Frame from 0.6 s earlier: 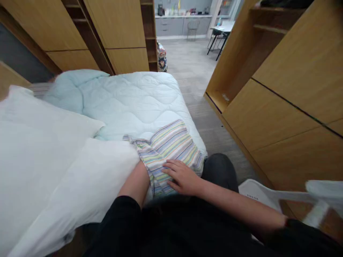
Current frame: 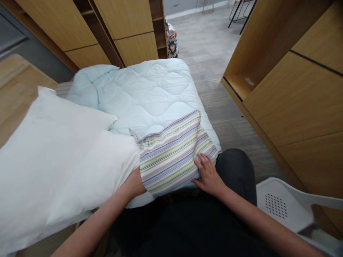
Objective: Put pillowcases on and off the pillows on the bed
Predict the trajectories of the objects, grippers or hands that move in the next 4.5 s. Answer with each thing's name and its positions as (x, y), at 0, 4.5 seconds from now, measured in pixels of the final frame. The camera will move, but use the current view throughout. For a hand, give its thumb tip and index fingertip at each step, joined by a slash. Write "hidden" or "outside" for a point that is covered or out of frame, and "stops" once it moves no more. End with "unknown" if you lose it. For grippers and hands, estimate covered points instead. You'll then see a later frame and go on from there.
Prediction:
striped pillowcase: (174, 153) (198, 170)
small white pillow: (110, 171) (142, 167)
right hand: (193, 178)/(193, 161) (180, 140)/(182, 133)

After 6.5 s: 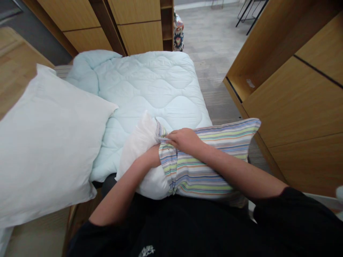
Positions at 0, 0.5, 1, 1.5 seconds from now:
striped pillowcase: (206, 163) (210, 150) (208, 151) (205, 151)
right hand: (166, 142)/(168, 140) (179, 190)/(169, 183) (164, 175)/(167, 177) (167, 165)/(167, 163)

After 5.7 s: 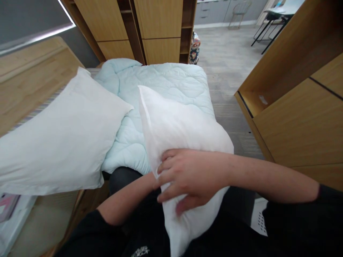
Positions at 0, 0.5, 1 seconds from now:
small white pillow: (185, 153) (187, 147) (198, 142)
right hand: (176, 218)/(161, 205) (178, 215)/(171, 187) (184, 174)/(184, 155)

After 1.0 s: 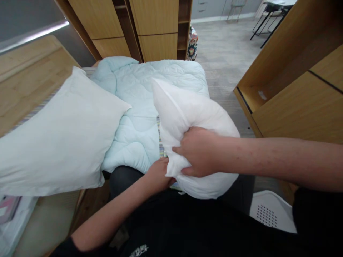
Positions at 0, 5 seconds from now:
striped pillowcase: (162, 141) (182, 153)
small white pillow: (196, 139) (134, 175)
left hand: (179, 176)/(178, 170) (151, 188)/(157, 183)
right hand: (181, 172)/(182, 152) (117, 173)/(97, 151)

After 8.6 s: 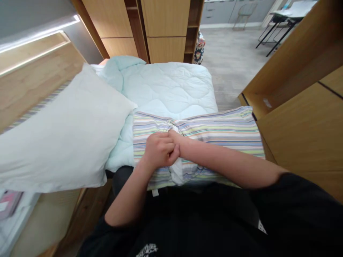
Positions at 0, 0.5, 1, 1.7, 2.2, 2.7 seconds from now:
striped pillowcase: (201, 143) (191, 146) (193, 147) (190, 146) (192, 145) (193, 145)
left hand: (179, 150)/(169, 158) (196, 171)/(188, 172) (154, 158)/(145, 147) (170, 161)/(172, 158) (175, 165)/(178, 161) (171, 147)/(171, 149)

